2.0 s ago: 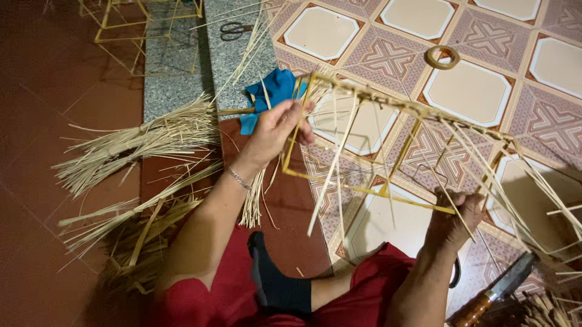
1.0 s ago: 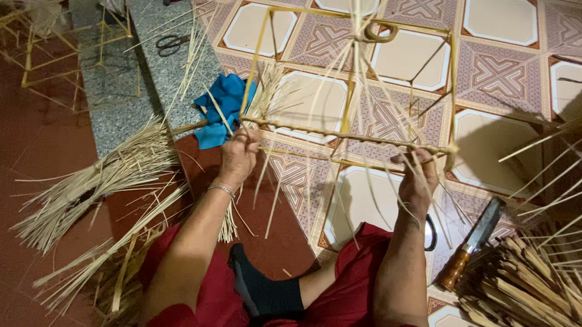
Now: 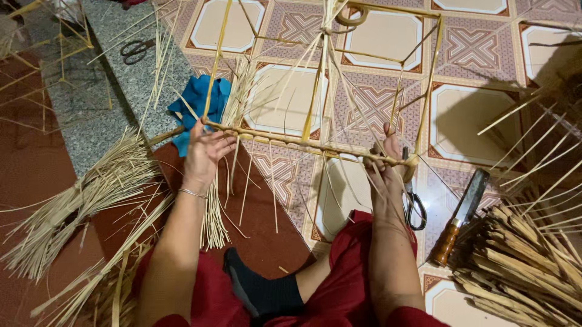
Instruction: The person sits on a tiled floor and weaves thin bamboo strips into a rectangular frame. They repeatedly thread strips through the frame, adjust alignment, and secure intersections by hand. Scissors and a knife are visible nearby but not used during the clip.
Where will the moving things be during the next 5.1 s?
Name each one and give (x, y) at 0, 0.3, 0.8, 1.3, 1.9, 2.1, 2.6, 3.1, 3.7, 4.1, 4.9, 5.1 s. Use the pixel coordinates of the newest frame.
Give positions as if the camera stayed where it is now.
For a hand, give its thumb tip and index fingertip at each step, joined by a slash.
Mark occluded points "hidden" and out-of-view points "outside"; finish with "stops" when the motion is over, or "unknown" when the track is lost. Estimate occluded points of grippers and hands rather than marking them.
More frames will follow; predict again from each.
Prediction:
rectangular frame with tied bamboo strips: (318, 80) (309, 83) (298, 93) (240, 68) (282, 80) (288, 82) (312, 92) (311, 90) (313, 100) (313, 106) (301, 122) (303, 124)
left hand: (206, 133)/(213, 120) (187, 118)/(222, 119) (190, 117)/(209, 131) (140, 124)/(164, 135) (190, 135)/(212, 149) (197, 142)/(220, 156) (220, 153)/(238, 168) (230, 149)/(246, 156) (227, 139)/(244, 132) (232, 133)/(239, 137) (230, 140)/(227, 143) (231, 141)/(229, 144)
right hand: (387, 139)/(386, 125) (394, 140)/(383, 126) (388, 136)/(377, 122) (398, 134)/(393, 128) (300, 149)/(302, 142) (303, 148)/(306, 147) (319, 151)/(321, 162) (317, 149)/(323, 157) (325, 153)/(328, 161) (319, 154)/(323, 166) (307, 160)/(311, 170) (302, 159)/(310, 167)

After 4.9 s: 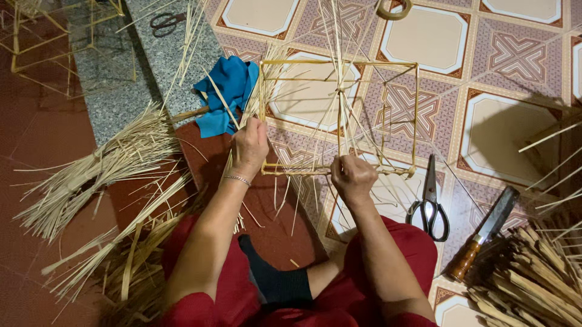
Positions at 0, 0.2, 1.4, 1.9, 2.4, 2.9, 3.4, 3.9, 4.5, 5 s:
rectangular frame with tied bamboo strips: (339, 116) (342, 119) (343, 137) (335, 136) (332, 131) (324, 136) (323, 137) (325, 125) (420, 84) (431, 83)
slim bundle of long bamboo strips: (249, 114) (249, 114) (249, 114) (249, 114) (249, 114) (249, 114) (249, 114) (249, 114) (228, 139) (229, 141)
left hand: (264, 124)/(260, 128) (264, 126)/(262, 129) (314, 80)/(313, 87) (317, 79)/(315, 82) (371, 81)/(382, 76) (373, 74)/(382, 82) (397, 81)/(393, 85) (395, 107)/(409, 90) (235, 160)/(214, 157) (221, 172)/(213, 168)
right hand: (339, 156)/(342, 167) (335, 155)/(342, 164) (334, 160)/(336, 160) (333, 159)/(334, 159) (333, 157)/(336, 157) (333, 158)/(335, 158) (333, 161)/(335, 158) (335, 151)/(342, 152) (435, 85)/(432, 86) unknown

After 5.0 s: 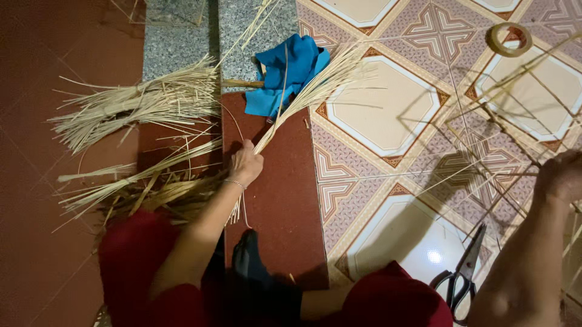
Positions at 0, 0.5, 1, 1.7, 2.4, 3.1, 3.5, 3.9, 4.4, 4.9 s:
rectangular frame with tied bamboo strips: (517, 137) (527, 137) (482, 132) stops
slim bundle of long bamboo strips: (276, 127) (312, 114) (319, 118) (325, 99) (352, 119) stops
thick bundle of pale bamboo strips: (141, 103) (141, 103) (141, 103) (141, 103) (139, 113) (144, 179) (147, 168) stops
bare yellow rectangular frame: hidden hidden hidden hidden hidden hidden hidden (164, 1) outside (193, 20)
bare yellow rectangular frame: (159, 9) (159, 9) (159, 9) (159, 9) (159, 9) (159, 9) (159, 9) (147, 22) (127, 23) (158, 56)
left hand: (257, 155)/(250, 148) (304, 142)/(300, 135) (277, 140)/(276, 136) (208, 148)/(207, 148) (189, 116)/(175, 76) (204, 154)/(206, 144) (182, 27)/(164, 2) (176, 38)/(175, 31) (195, 95)/(195, 93) (251, 148)/(249, 135)

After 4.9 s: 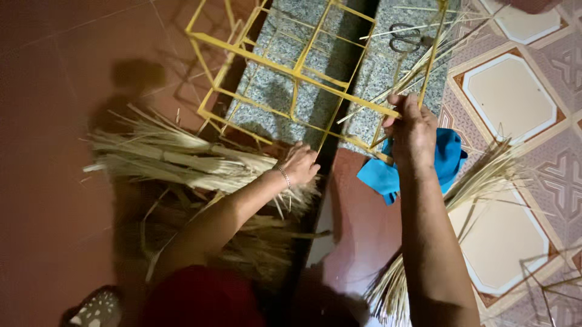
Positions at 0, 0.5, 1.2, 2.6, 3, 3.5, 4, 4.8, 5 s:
slim bundle of long bamboo strips: (441, 213) (441, 213) (441, 213) (381, 148) (316, 116) (546, 183) outside outside outside
bare yellow rectangular frame: (318, 45) (422, 121) (456, 187) (501, 189) (483, 186) (428, 184) (414, 176) (413, 169) (418, 170)
bare yellow rectangular frame: (277, 77) (405, 233) stops
left hand: (316, 166)/(315, 151) (333, 195)/(336, 190) (402, 217)/(407, 216) (350, 180)/(347, 171) (294, 121)/(298, 123) (543, 106)/(553, 89) outside (442, 219)/(446, 213) (387, 222)/(389, 219)
right hand: (414, 92)/(391, 100) (534, 218)/(501, 210) (507, 296)/(482, 288) outside outside/(528, 317) (486, 270)/(462, 260) (459, 252)/(442, 243) (482, 259)/(463, 248) (506, 260)/(483, 248)

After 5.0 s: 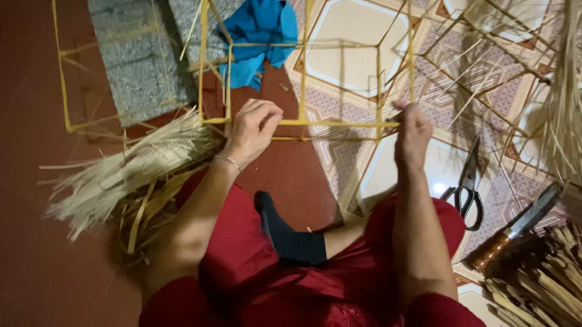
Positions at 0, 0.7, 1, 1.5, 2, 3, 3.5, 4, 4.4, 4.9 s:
bare yellow rectangular frame: (305, 64) (292, 61) (286, 55) (291, 55) (287, 61) (286, 66) (284, 70) (291, 63) (287, 64) (287, 77)
left hand: (277, 116)/(278, 113) (285, 132)/(289, 134) (286, 128)/(283, 128) (288, 124)/(284, 112) (357, 127)/(358, 125) (387, 128)/(385, 129) (384, 129)/(381, 137) (380, 130)/(379, 132) (382, 137)/(377, 142) (383, 163)/(364, 166)
right hand: (413, 106)/(395, 108) (303, 132)/(308, 128) (303, 127)/(314, 127) (424, 107)/(420, 108) (416, 114)/(407, 119) (408, 118)/(404, 119) (390, 116)/(384, 116) (393, 116)/(387, 117) (393, 121)/(389, 122) (384, 117)/(381, 128)

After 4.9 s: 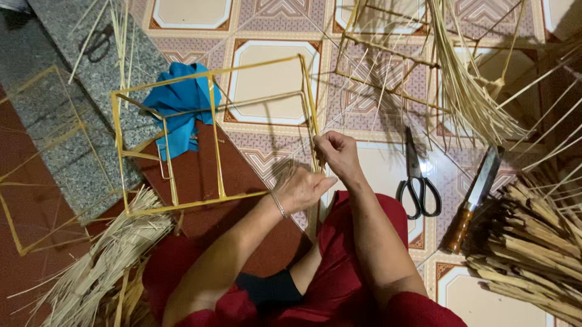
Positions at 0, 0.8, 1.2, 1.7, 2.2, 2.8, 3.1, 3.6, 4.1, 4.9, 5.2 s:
bare yellow rectangular frame: (216, 134) (217, 144) (216, 143) (216, 143) (223, 142) (227, 144) stops
left hand: (331, 180)/(317, 188) (328, 187)/(319, 190) (304, 138)/(303, 148) (316, 121)/(311, 123) (318, 119)/(321, 122) (321, 113)/(323, 118) (315, 94)/(320, 97) (321, 94)/(320, 97) (312, 76)/(315, 80) (318, 97)/(308, 98) (314, 120)/(310, 126)
right hand: (318, 138)/(320, 148) (313, 137)/(316, 157) (313, 139)/(318, 160) (312, 147)/(320, 161) (312, 145)/(321, 163) (315, 146)/(324, 163) (314, 146)/(322, 164) (315, 145)/(322, 163) (311, 146)/(322, 164) (312, 145)/(317, 161) (312, 144)/(316, 159)

